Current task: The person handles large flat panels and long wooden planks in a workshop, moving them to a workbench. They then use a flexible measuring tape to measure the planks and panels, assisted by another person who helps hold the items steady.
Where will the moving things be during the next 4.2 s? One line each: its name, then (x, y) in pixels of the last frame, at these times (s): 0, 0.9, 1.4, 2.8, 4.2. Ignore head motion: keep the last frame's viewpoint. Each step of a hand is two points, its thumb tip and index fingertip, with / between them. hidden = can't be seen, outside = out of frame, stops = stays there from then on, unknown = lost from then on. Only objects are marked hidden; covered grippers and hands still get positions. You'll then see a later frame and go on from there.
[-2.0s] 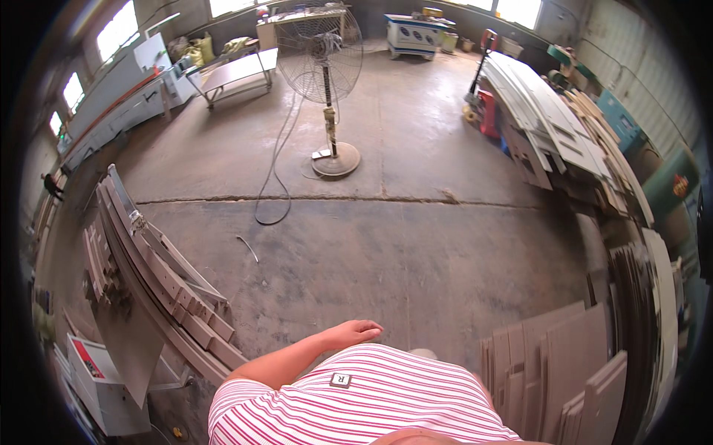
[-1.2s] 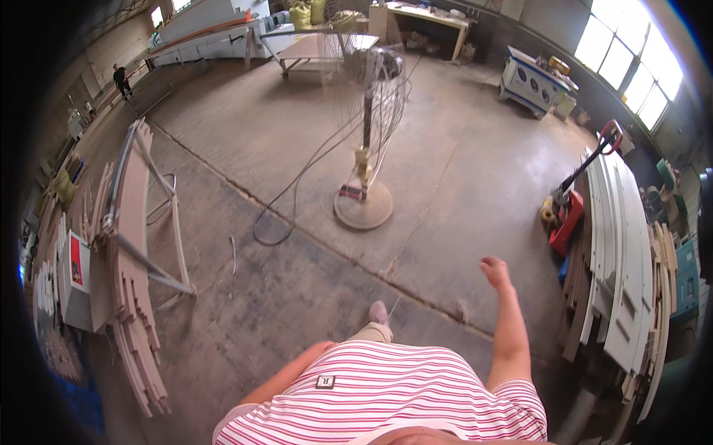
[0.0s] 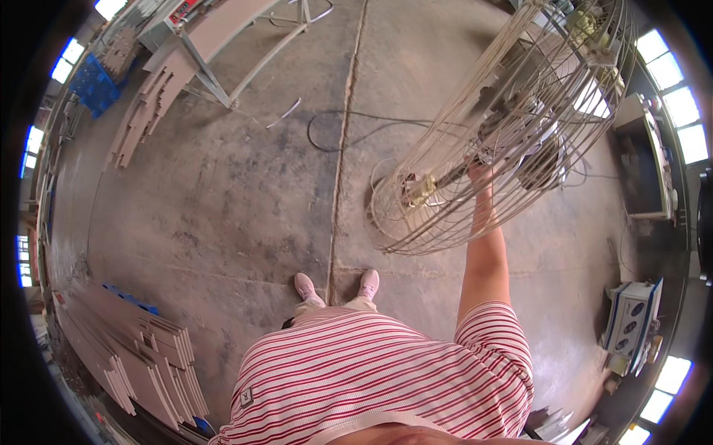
right hand: (477, 157)/(476, 154) (456, 154)/(467, 157) (451, 174)/(463, 169) (106, 249)/(106, 246) (143, 90)/(149, 87)

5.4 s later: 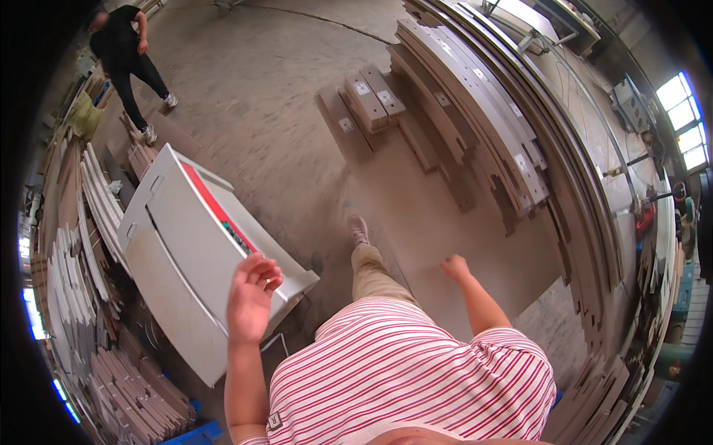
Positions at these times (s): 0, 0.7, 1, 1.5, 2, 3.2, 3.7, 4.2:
stack of short brown boards: (363, 102) (363, 102) (363, 102) (363, 102) (363, 102) (352, 104) (340, 133) (264, 144)
flat brown board with label: (343, 125) (343, 125) (343, 125) (343, 125) (358, 159) stops
left hand: (241, 286)/(260, 258) (314, 178)/(320, 183) (308, 181)/(314, 187) (330, 169)/(334, 175) (326, 165)/(330, 171) (340, 98)/(354, 115) (343, 144)/(344, 156) (272, 153)/(277, 161)
right hand: (439, 265)/(444, 261) (380, 212)/(401, 180) (381, 211)/(405, 176) (379, 211)/(404, 179) (379, 218)/(401, 205) (356, 116)/(360, 130) (343, 145)/(348, 152) (279, 146)/(273, 144)

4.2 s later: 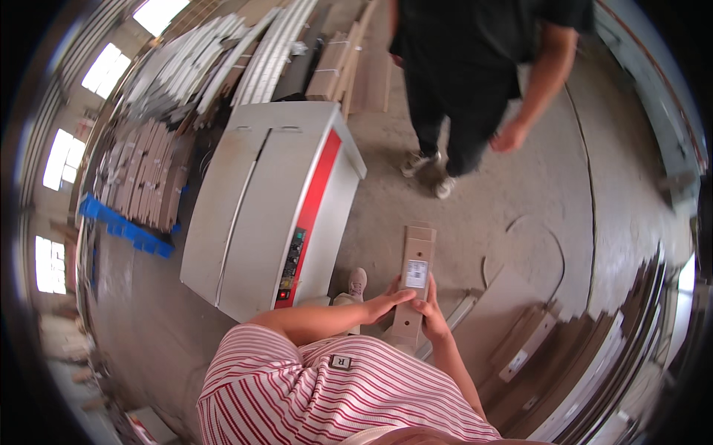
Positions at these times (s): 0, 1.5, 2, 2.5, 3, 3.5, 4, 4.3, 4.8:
stack of short brown boards: (413, 284) (262, 162) stops
flat brown board with label: (455, 357) (455, 357) (455, 357) (427, 406) hidden hidden hidden hidden hidden
white plastic strap: hidden hidden hidden hidden hidden (241, 258) (245, 264) (143, 252) (191, 218)
left hand: (410, 292)/(411, 279) (325, 235)/(334, 235) (386, 280)/(389, 282) (367, 281)/(366, 280) (353, 295)/(354, 297) (246, 297)/(241, 306) (210, 311)/(209, 307) (192, 269)/(188, 254) (152, 332)/(147, 326)
right hand: (418, 304)/(425, 272) (374, 292)/(382, 287) (412, 356)/(420, 354) (408, 398)/(430, 400) (436, 384)/(457, 383) (440, 312)/(447, 302) (345, 241)/(349, 236) (208, 243)/(198, 238) (267, 93)/(270, 95)

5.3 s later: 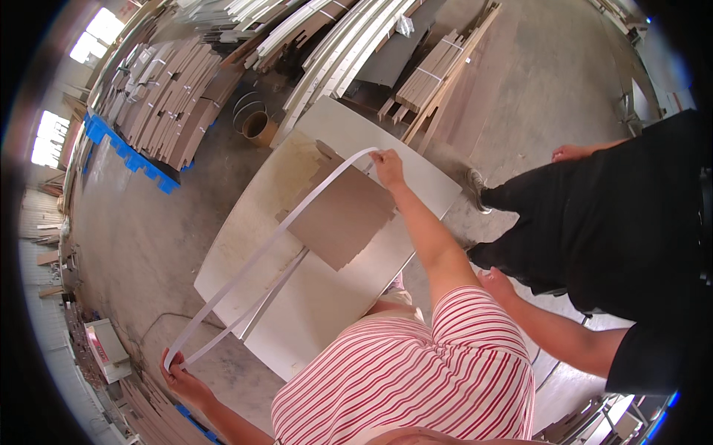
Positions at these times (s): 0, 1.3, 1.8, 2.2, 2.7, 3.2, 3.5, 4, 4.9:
white plastic strap: (256, 254) (317, 217) stops
white plastic strap: hidden hidden hidden hidden hidden hidden hidden (257, 325) (244, 269)
left hand: (169, 363)/(166, 350) (306, 327)/(293, 316) (305, 341)/(290, 329) (307, 344)/(292, 330) (303, 343)/(290, 331) (255, 338)/(255, 337) (244, 339)/(257, 329) (234, 345)/(250, 326) (198, 344)/(188, 326)
right hand: (375, 152)/(376, 156) (433, 223)/(438, 209) (390, 251)/(391, 241) (370, 271)/(369, 263) (372, 268)/(371, 261) (377, 272)/(376, 265) (389, 274)/(388, 267) (389, 278)/(387, 272) (327, 165)/(323, 160)

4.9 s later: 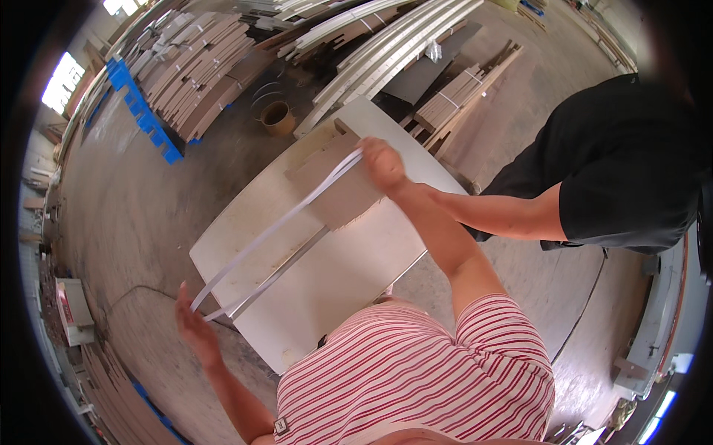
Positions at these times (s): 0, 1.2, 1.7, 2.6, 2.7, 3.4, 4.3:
flat brown board with label: hidden hidden (410, 430) (410, 430) (410, 430) (410, 430) (412, 412)
white plastic strap: (262, 236) (274, 207) (296, 148) hidden hidden hidden hidden
medium brown planks with label: hidden hidden hidden (434, 420) (434, 420) (424, 415) (402, 404)
left hand: (191, 311)/(184, 288) (185, 289)/(181, 273) (279, 181)/(283, 166) (396, 369)/(407, 365) (395, 370)/(407, 366) (398, 392)/(402, 388) (395, 411)/(390, 399)
right hand: (359, 153)/(355, 149) (402, 166)/(415, 151) (403, 353)/(410, 348) (400, 424)/(405, 435) (400, 424)/(405, 435) (378, 428)/(390, 435) (392, 433)/(400, 443)

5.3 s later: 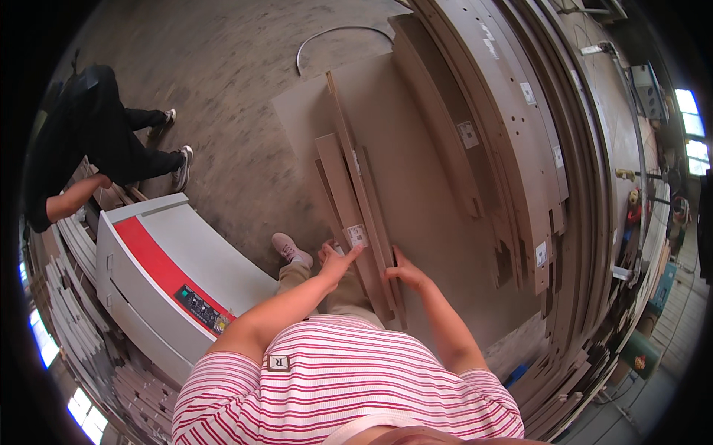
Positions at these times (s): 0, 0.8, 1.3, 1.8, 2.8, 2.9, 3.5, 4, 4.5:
flat brown board with label: (338, 228) (211, 254) (122, 320) hidden hidden hidden hidden hidden hidden
medium brown planks with label: (353, 225) (241, 229) (136, 291) (120, 274) (120, 299) (119, 299) (132, 286) (133, 275) hidden
long brown planks: (365, 200) (271, 197) (193, 200) (159, 212) (121, 259) (121, 260) (118, 235) (130, 239) (130, 239)
left hand: (361, 248)/(335, 243) (269, 248)/(268, 234) (131, 288)/(148, 295) (117, 257)/(131, 280) (124, 289)/(125, 277) (125, 292)/(127, 284) (128, 291)/(134, 293) (145, 277)/(139, 279) (175, 252)/(169, 245)
right hand: (383, 275)/(385, 247) (317, 262)/(320, 222) (236, 247)/(231, 203) (182, 246)/(173, 207) (130, 276)/(114, 260) (129, 283)/(116, 266) (112, 240)/(100, 238) (116, 259)/(106, 252) (356, 209)/(368, 200)

